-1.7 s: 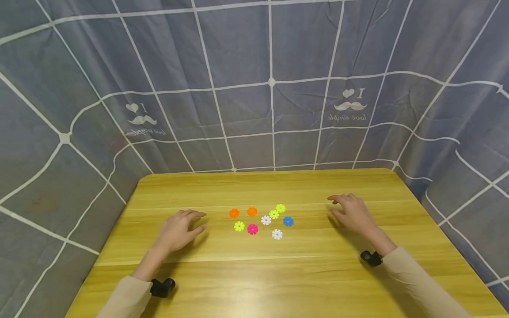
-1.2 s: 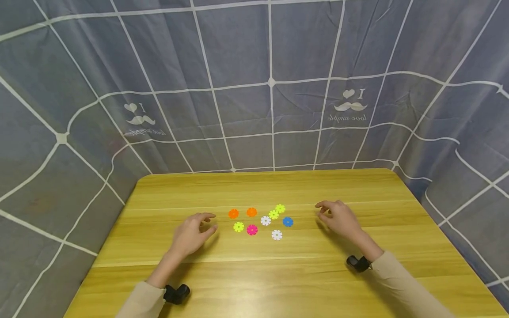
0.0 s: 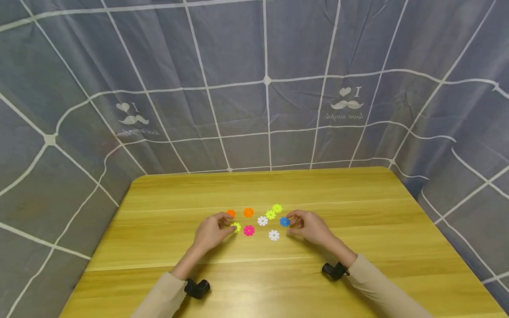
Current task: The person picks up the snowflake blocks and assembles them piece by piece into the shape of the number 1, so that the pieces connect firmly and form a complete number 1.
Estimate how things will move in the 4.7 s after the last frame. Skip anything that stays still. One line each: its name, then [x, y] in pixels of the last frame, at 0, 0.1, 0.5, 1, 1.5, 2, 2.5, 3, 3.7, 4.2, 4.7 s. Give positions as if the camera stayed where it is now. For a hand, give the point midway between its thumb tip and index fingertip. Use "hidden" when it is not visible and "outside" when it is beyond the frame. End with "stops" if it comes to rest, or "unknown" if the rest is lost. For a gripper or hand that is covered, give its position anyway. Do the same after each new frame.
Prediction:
yellow snowflake block: [236, 227] [236, 227] [236, 227] [236, 227] [236, 226] [235, 226] [235, 227] [235, 227] [239, 224] [241, 223] [245, 222]
white snowflake block: [274, 235] [274, 235] [274, 235] [274, 235] [274, 234] [274, 234] [274, 235] [275, 235] [272, 228] [267, 221] [264, 216]
left hand: [232, 224] [232, 224] [232, 227] [232, 226] [233, 227] [233, 228] [231, 226] [230, 225] [235, 224] [239, 225] [242, 222]
right hand: [284, 226] [282, 228] [276, 230] [273, 232] [272, 234] [272, 236] [273, 236] [274, 233] [271, 226] [267, 221] [264, 214]

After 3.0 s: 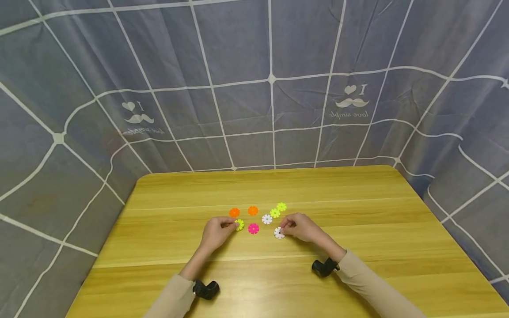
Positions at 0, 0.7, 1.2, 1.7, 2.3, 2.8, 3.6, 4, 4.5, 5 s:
yellow snowflake block: [239, 225] [244, 222] [246, 221] [250, 220] [253, 221] [254, 221] [255, 221] [256, 221] [259, 222] [262, 222]
white snowflake block: [279, 233] [277, 226] [271, 219] [269, 215] [264, 215] [262, 215] [264, 214] [265, 215] stops
left hand: [235, 224] [240, 223] [244, 223] [247, 220] [250, 219] [250, 219] [252, 219] [253, 219] [256, 221] [260, 220]
right hand: [278, 231] [275, 224] [271, 219] [269, 212] [263, 213] [262, 213] [264, 211] [265, 213] [266, 215] [268, 217]

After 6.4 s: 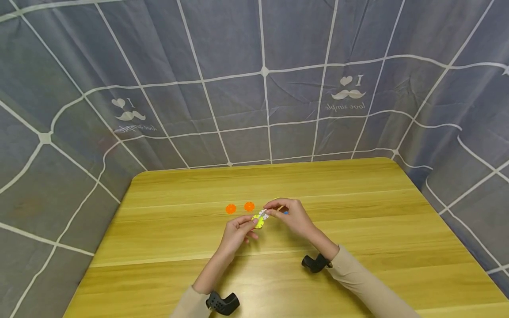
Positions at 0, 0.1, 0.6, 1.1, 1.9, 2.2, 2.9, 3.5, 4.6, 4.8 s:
yellow snowflake block: [258, 222] [258, 222] [256, 224] [255, 225] [256, 227] [255, 229] [255, 229] [250, 228] [246, 226] [246, 227]
white snowflake block: [262, 215] [262, 215] [259, 216] [258, 216] [256, 218] [256, 219] [258, 221] [255, 221] stops
blue snowflake block: [285, 214] [285, 214] [285, 214] [285, 214] [285, 214] [285, 214] [286, 215] [286, 216] [273, 206] [272, 206]
left hand: [256, 220] [256, 220] [253, 222] [252, 224] [252, 228] [251, 230] [254, 225] stops
right hand: [263, 210] [262, 211] [268, 209] [277, 209] [282, 211] [282, 212] [283, 216] [285, 215] [272, 206] [271, 207]

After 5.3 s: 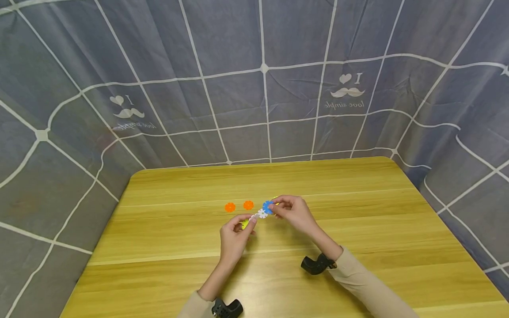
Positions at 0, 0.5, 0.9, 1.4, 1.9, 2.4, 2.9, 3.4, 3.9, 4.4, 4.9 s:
yellow snowflake block: [246, 224] [245, 225] [245, 225] [244, 225] [244, 225] [246, 222] [248, 222] [248, 221] [251, 223] [255, 232] [253, 237]
blue snowflake block: [268, 208] [264, 210] [262, 211] [262, 211] [264, 212] [266, 209] [266, 209] [267, 209] [266, 212] [265, 216] [263, 219]

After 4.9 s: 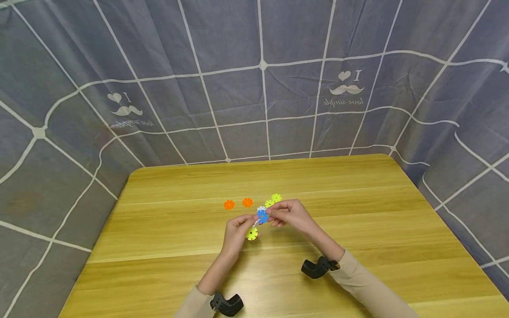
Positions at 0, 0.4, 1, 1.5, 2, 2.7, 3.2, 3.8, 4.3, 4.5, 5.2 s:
yellow snowflake block: [252, 234] [245, 233] [239, 233] [232, 235] [231, 234] [232, 234] [232, 233] [234, 229] [237, 230] [238, 229] [242, 226]
white snowflake block: [256, 223] [248, 223] [241, 224] [234, 224] [233, 224] [234, 224] [236, 224] [238, 221] [241, 220] [241, 219] [246, 217]
blue snowflake block: [262, 216] [253, 216] [246, 216] [239, 218] [238, 217] [239, 217] [242, 219] [243, 216] [245, 214] [247, 213] [251, 211]
pink snowflake block: hidden hidden [248, 221] [248, 221] [248, 221] [250, 220] [255, 218] [259, 210] [259, 203] stops
left hand: [256, 218] [247, 217] [240, 216] [236, 217] [232, 216] [233, 216] [236, 216] [238, 214] [240, 212] [241, 211] [245, 210]
right hand: [265, 213] [270, 208] [266, 210] [253, 215] [246, 221] [247, 222] [252, 216] [258, 207] [259, 201] stops

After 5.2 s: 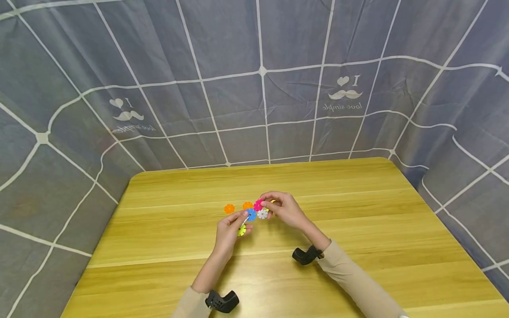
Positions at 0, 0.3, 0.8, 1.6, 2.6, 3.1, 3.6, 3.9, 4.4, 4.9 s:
blue snowflake block: [251, 215] [252, 214] [253, 214] [256, 216] [260, 222] [262, 222] [262, 222] [262, 221] [262, 218] [256, 215]
pink snowflake block: [259, 205] [260, 205] [260, 204] [262, 207] [268, 215] [269, 216] [269, 216] [269, 213] [268, 211] [264, 211]
left hand: [245, 213] [246, 213] [248, 213] [251, 216] [257, 218] [258, 218] stops
right hand: [257, 202] [258, 202] [259, 202] [260, 206] [267, 215] [269, 216] [269, 217] [268, 214] stops

